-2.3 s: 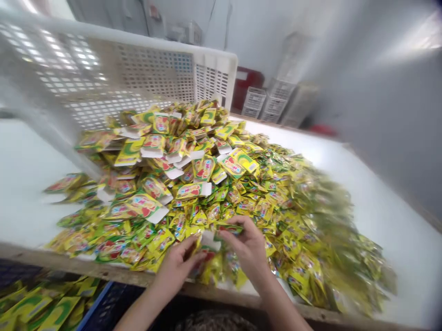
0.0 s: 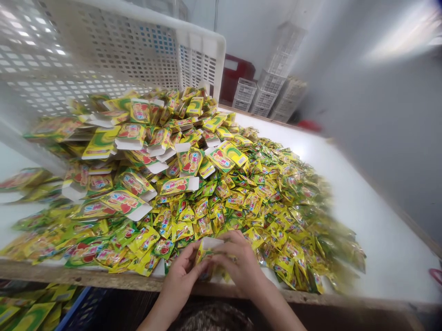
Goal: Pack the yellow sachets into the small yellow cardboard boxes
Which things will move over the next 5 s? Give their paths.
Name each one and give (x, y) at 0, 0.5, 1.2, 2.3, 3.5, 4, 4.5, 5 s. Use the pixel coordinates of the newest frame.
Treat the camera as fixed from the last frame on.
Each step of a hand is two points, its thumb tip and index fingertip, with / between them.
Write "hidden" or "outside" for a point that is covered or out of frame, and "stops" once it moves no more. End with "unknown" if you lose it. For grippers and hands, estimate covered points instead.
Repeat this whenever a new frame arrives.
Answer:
small yellow cardboard box: (207, 256) (206, 265) (205, 258) (206, 259) (207, 256) hidden hidden hidden
left hand: (210, 258)/(209, 242) (202, 259)/(209, 249) (206, 242)/(208, 241) (206, 263)/(205, 241) (207, 262)/(205, 241) unknown
right hand: (217, 253)/(215, 253) (218, 259)/(216, 253) (212, 243)/(212, 243) (215, 252)/(214, 251) (212, 261)/(213, 251) (240, 232)/(238, 229) (245, 237)/(251, 235) (242, 241)/(242, 232)

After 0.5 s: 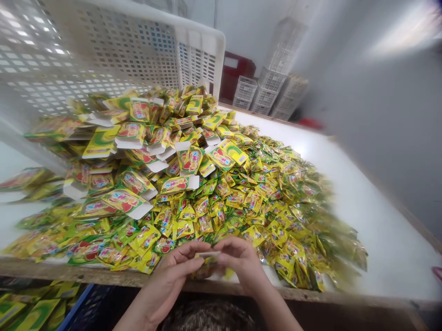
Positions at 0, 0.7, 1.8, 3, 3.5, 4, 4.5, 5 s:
bunch of yellow sachets: hidden hidden hidden hidden hidden (246, 231) (241, 236) (233, 242)
left hand: (202, 257)/(209, 247) (206, 241)/(208, 239) (206, 261)/(205, 240) (207, 260)/(205, 239) unknown
right hand: (218, 257)/(216, 251) (212, 242)/(212, 241) (215, 250)/(214, 249) (212, 259)/(214, 249) (241, 231)/(238, 227) (245, 235)/(251, 233) (242, 239)/(242, 230) (239, 243)/(238, 238)

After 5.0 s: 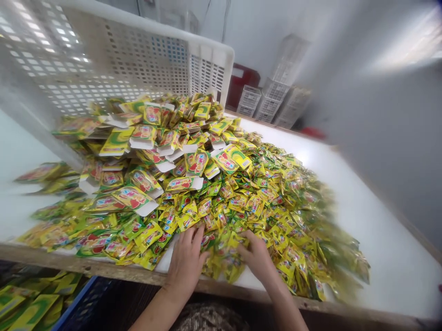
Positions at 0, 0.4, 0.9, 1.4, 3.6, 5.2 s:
small yellow cardboard box: (135, 200) (135, 200) (135, 200) (135, 200) (203, 249) (207, 251)
bunch of yellow sachets: (235, 244) (230, 248) (229, 251) (224, 287) (206, 230) hidden
left hand: (204, 246)/(205, 224) (197, 239)/(197, 230) (217, 250)/(218, 243) (220, 277)/(222, 279) (209, 249)/(206, 233) (202, 257)/(209, 238)
right hand: (241, 244)/(239, 240) (237, 253)/(233, 241) (237, 248)/(236, 251) (224, 275)/(226, 272) (201, 233)/(204, 235) (213, 249)/(215, 243)

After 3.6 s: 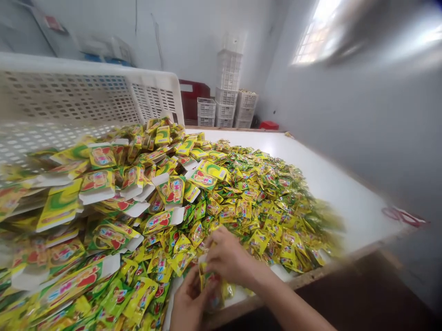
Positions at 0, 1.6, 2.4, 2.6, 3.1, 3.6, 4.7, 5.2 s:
bunch of yellow sachets: hidden hidden hidden hidden hidden (258, 234) (215, 252) (214, 290)
left hand: (216, 280)/(208, 263) (212, 293)/(212, 267) (213, 289)/(214, 273) (212, 290)/(215, 279) unknown
right hand: (203, 267)/(206, 267) (220, 278)/(220, 270) (223, 267)/(220, 270) (220, 280)/(218, 273) (243, 241)/(238, 234) (251, 237)/(253, 239) (221, 263)/(218, 246) (229, 293)/(224, 298)

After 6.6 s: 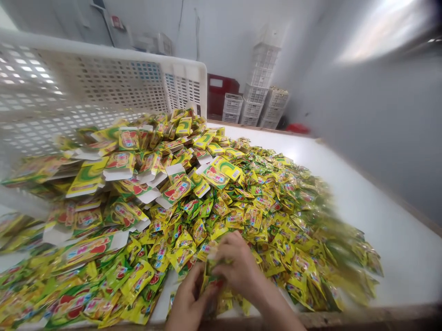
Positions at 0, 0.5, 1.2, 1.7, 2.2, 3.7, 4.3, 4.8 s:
small yellow cardboard box: (213, 280) (210, 293) (208, 297) hidden hidden hidden hidden hidden
small yellow cardboard box: (91, 249) (91, 249) (91, 249) (91, 249) (91, 249) (95, 254) (198, 269) (213, 285)
bunch of yellow sachets: hidden hidden hidden hidden (240, 269) hidden (215, 254) (213, 272)
left hand: (217, 281)/(216, 266) (209, 282)/(216, 277) (204, 295)/(213, 287) unknown
right hand: (214, 268)/(216, 267) (215, 283)/(216, 275) (214, 294)/(212, 288) (242, 261)/(238, 262) (242, 265)/(248, 265) unknown

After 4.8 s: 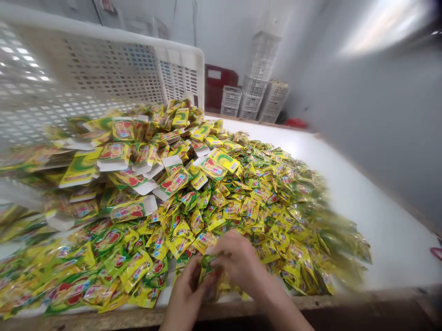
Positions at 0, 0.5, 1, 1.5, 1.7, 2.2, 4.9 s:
small yellow cardboard box: (209, 273) (207, 278) (206, 280) (208, 283) (206, 282) (205, 283) hidden
left hand: (215, 273)/(214, 259) (203, 268)/(211, 261) (202, 268)/(203, 257) (205, 274)/(209, 266) (206, 270)/(209, 264) (207, 292)/(214, 277) unknown
right hand: (215, 257)/(211, 258) (219, 267)/(223, 260) (210, 264)/(208, 261) (212, 272)/(212, 269) (213, 269)/(212, 268) (220, 282)/(215, 282) (219, 217)/(214, 204)

